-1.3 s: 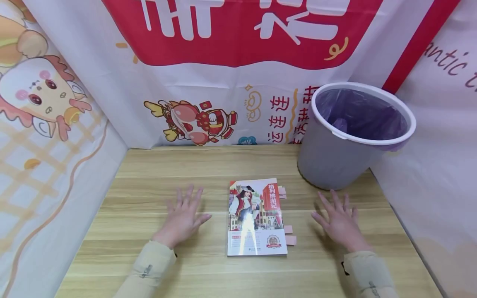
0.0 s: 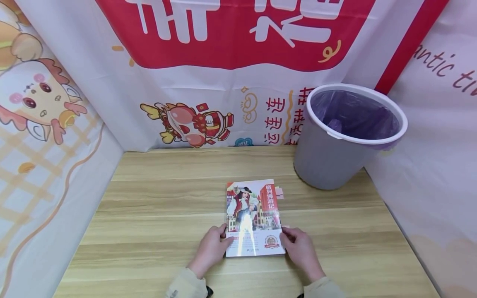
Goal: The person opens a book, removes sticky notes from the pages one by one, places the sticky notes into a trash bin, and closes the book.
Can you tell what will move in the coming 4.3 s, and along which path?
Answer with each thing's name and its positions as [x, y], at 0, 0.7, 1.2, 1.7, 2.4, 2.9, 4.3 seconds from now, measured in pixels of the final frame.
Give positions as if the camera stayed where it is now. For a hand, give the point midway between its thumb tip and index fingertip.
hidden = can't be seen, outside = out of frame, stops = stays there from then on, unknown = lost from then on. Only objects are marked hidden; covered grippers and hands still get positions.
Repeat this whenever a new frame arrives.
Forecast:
right hand: [277, 231] [275, 231] [273, 227] [270, 225] [272, 224] [271, 224] [268, 224]

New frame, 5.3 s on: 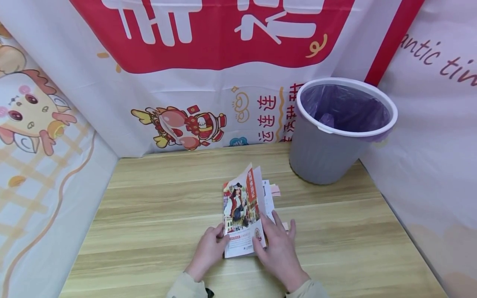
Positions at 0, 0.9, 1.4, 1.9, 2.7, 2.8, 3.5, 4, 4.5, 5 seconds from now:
illustrated paperback book: [247, 215] [248, 215] [249, 215] [247, 215] [237, 215] [234, 216] [228, 220] stops
left hand: [222, 228] [227, 209] [222, 218] [211, 209] [175, 201] [171, 202] [181, 197] [192, 200] [203, 210] [207, 211]
right hand: [253, 225] [257, 225] [262, 228] [256, 220] [217, 238] [214, 239] [208, 248] [202, 251] [202, 251] [213, 242]

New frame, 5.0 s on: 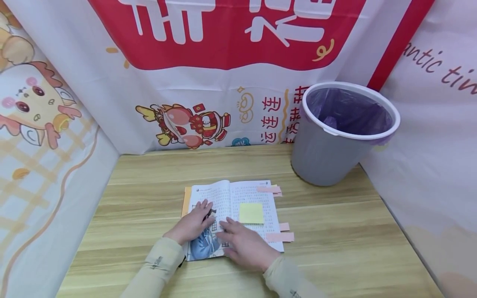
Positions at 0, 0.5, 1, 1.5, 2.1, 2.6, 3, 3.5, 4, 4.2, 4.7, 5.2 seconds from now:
yellow square sticky note: [251, 213] [251, 213] [251, 213] [251, 211] [251, 208] [250, 207] [250, 206] [251, 204] [256, 200] [258, 199] [265, 192] [275, 180]
left hand: [210, 210] [225, 215] [230, 226] [229, 228] [234, 233] unknown
right hand: [217, 240] [244, 219] [245, 219] [245, 216] [247, 213] [249, 210] [251, 208] [255, 204] [261, 200] [262, 199] [270, 191] [280, 182]

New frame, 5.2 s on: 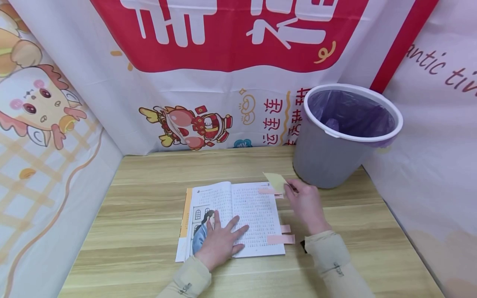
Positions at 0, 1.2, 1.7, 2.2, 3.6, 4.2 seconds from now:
yellow square sticky note: [276, 182] [353, 113] [362, 108] [362, 109] hidden hidden
right hand: [281, 183] [356, 119] [365, 112] [365, 111] [354, 125] [332, 156]

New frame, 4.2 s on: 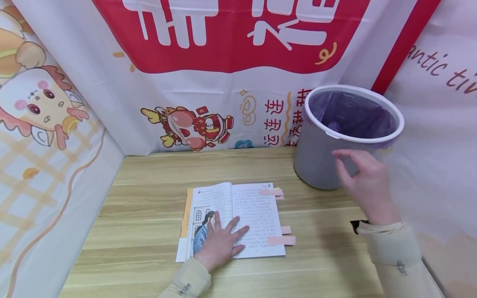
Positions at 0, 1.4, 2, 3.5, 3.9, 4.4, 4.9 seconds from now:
right hand: [332, 156] [286, 226] [279, 236] stops

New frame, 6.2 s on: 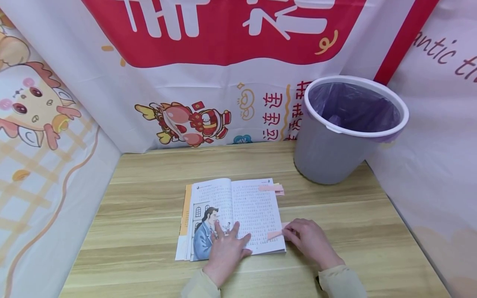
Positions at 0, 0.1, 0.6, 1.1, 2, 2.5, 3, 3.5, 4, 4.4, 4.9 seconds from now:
pink sticky note strip: [278, 233] [278, 233] [278, 233] [279, 229] [301, 200] [339, 160] [361, 117] [358, 106] [353, 117] hidden hidden
right hand: [279, 232] [279, 231] [279, 230] [281, 228] [308, 202] [350, 166] [373, 124] [368, 107] [363, 107] [361, 109] [346, 122]

